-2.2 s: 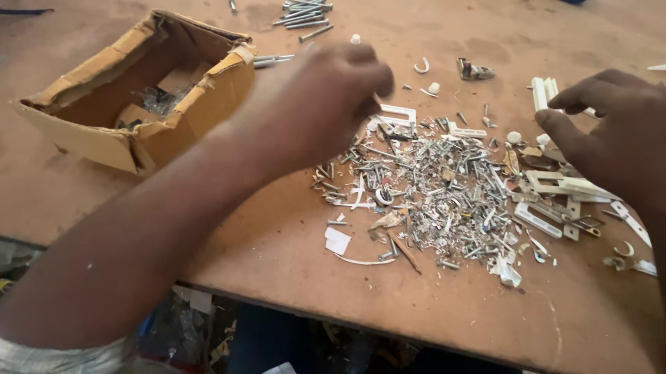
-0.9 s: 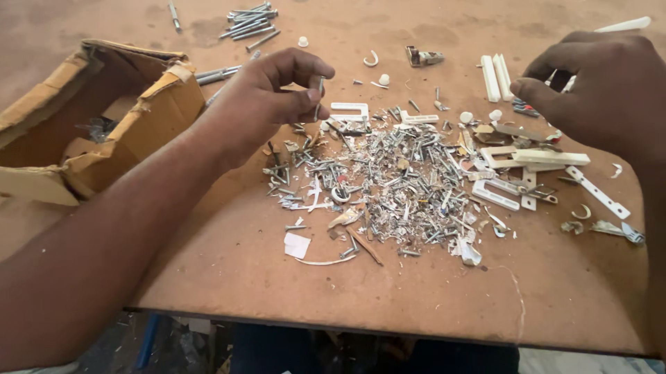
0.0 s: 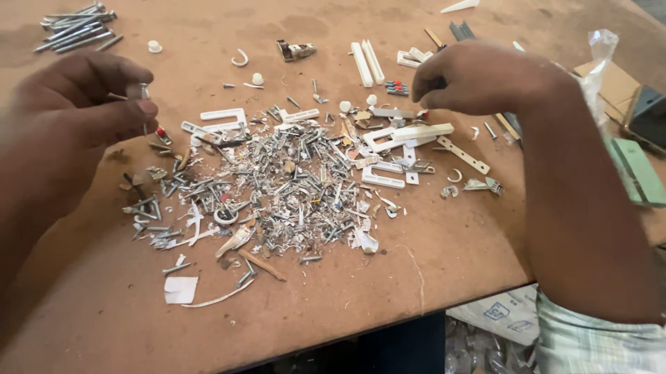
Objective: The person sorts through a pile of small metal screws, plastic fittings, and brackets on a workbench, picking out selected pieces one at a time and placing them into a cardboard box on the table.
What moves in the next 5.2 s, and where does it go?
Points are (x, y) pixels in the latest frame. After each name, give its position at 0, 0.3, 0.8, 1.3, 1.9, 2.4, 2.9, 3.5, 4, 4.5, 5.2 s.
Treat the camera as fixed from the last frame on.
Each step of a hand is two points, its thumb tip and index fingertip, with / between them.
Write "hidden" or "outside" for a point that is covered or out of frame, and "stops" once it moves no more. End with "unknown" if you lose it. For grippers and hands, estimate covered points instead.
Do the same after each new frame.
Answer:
long silver screw: (145, 107) (143, 109) (136, 92) (134, 79) (115, 91) hidden hidden hidden hidden hidden hidden
left hand: (145, 110)/(142, 82) (144, 110)/(147, 85) (152, 97)/(154, 76) (132, 90)/(127, 68) (129, 92)/(131, 81) (125, 113)/(147, 109) (137, 327)/(184, 282) (176, 311)/(173, 315) (200, 213)/(206, 212) (163, 210)/(184, 208) (218, 219)/(233, 208)
right hand: (430, 102)/(421, 98) (390, 121)/(384, 113) (332, 136)/(317, 114) (363, 115)/(353, 107) (409, 60)/(396, 68) (406, 61)/(397, 75) (412, 59)/(403, 71) (411, 66)/(399, 71) (414, 67)/(398, 71) (417, 67)/(401, 70) (411, 71)/(403, 73)

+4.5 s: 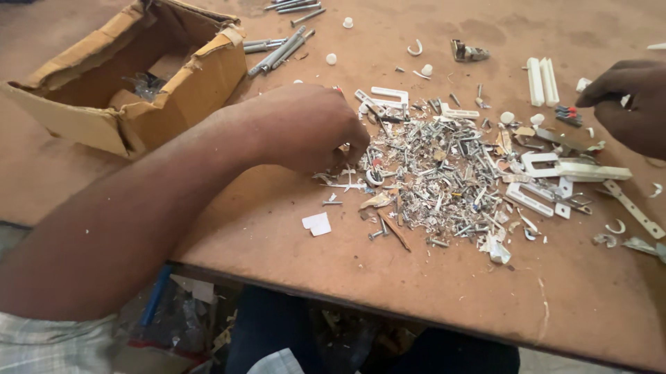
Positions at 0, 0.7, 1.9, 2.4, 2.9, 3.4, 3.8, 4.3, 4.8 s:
short curved white plastic strip: (349, 179) (349, 179) (382, 305) hidden hidden hidden hidden hidden hidden
left hand: (326, 158)/(340, 162) (369, 180)/(382, 175) (373, 187)/(384, 183) (383, 206)/(383, 195) (365, 196)/(361, 194) (365, 279)/(364, 266) (375, 144)/(376, 135) (384, 205)/(399, 203) (389, 204)/(385, 195)
right hand: (607, 100)/(583, 99) (599, 102)/(585, 103) (413, 325)/(396, 301) (452, 367)/(453, 345) (470, 229)/(489, 224) (410, 262)/(416, 245) (409, 259)/(421, 245) (467, 236)/(482, 227) (456, 206)/(475, 202)

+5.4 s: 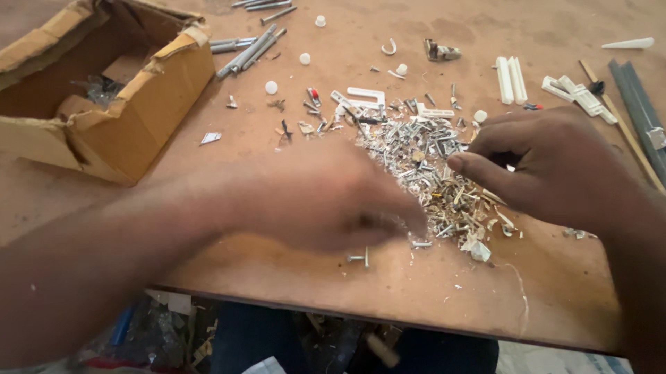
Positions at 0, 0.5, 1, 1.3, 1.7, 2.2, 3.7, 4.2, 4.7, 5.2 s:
short silver screw: (312, 209) (312, 209) (312, 209) (312, 209) (312, 209) (312, 209) (312, 209) (309, 222) (306, 236) (307, 235)
left hand: (400, 236)/(411, 233) (336, 152)/(342, 155) (340, 176)/(352, 177) (335, 171)/(334, 170) (341, 168)/(337, 164) (343, 183)/(329, 176) (313, 187)/(315, 187) (342, 246)/(344, 236) (308, 229)/(308, 210) (271, 228)/(275, 224)
right hand: (453, 165)/(480, 165) (443, 167)/(473, 167) (441, 169)/(477, 171) (438, 170)/(473, 170) (435, 169)/(469, 167) (439, 171)/(469, 173) (435, 173)/(465, 172) (436, 173)/(464, 174) (435, 177)/(460, 176) (438, 177)/(465, 178)

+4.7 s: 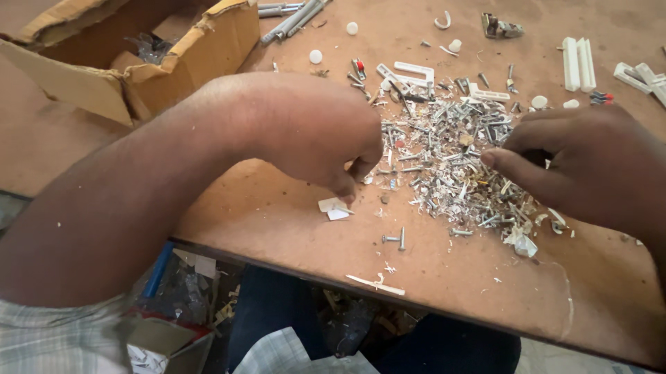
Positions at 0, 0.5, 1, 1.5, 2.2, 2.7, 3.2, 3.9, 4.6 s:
white paper scrap: (333, 209) (333, 209) (333, 209) (333, 209) (354, 218) hidden hidden hidden hidden
tapered white plastic sliver: (376, 285) (376, 285) (367, 281) (384, 307) hidden hidden hidden hidden hidden
long silver screw: hidden hidden hidden hidden hidden (378, 227) (376, 117) (370, 78) (368, 80)
left hand: (347, 203)/(348, 184) (310, 198)/(313, 195) (335, 225)/(329, 194) (342, 208)/(339, 190) (326, 222)/(337, 214) (386, 282)/(397, 275) (414, 171)/(411, 163) (402, 117)/(393, 105) (403, 119)/(392, 105)
right hand: (483, 162)/(510, 164) (486, 162)/(516, 166) (424, 343)/(400, 285) (438, 355)/(406, 314) (612, 141)/(618, 128) (538, 270)/(513, 241) (558, 248)/(569, 244) (567, 235)/(561, 215) (592, 255)/(591, 254)

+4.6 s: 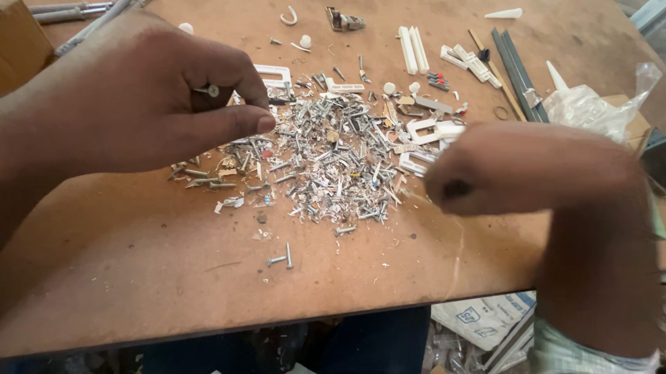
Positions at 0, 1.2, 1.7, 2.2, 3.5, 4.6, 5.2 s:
long silver screw: (210, 90) (213, 103) (220, 109) (224, 109) (223, 112) (222, 103) hidden
flat grey metal strip: (433, 105) (433, 105) hidden hidden hidden (423, 113) (316, 149)
white slotted plastic bracket: (425, 131) (425, 131) (425, 131) (439, 135) (449, 123) hidden (481, 104)
left hand: (261, 128)/(248, 114) (268, 131)/(260, 113) (274, 137)/(261, 124) (276, 141)/(264, 132) (279, 142)/(262, 131) (273, 130)/(266, 117) (309, 168)/(301, 141)
right hand: (452, 216)/(452, 215) outside/(379, 370) (416, 122)/(414, 107) (429, 117)/(426, 110) (444, 126)/(435, 120) (424, 103)/(428, 96) (332, 165)/(332, 148)

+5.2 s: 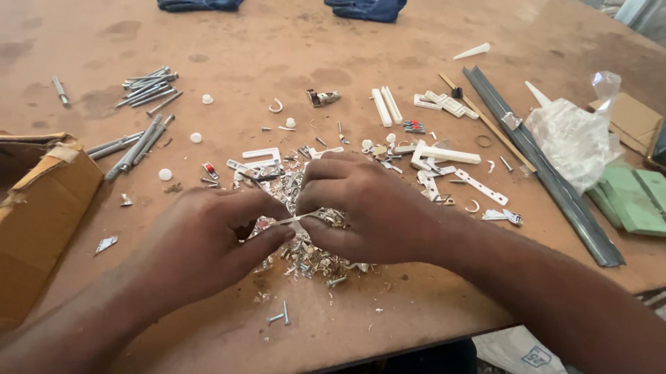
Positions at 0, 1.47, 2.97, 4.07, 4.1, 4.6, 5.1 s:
right hand: (304, 232)/(303, 217) (382, 155)/(385, 144) (367, 137)/(371, 128) (347, 168)/(345, 143) (340, 177)/(335, 147) (326, 195)/(314, 186) (369, 133)/(356, 129)

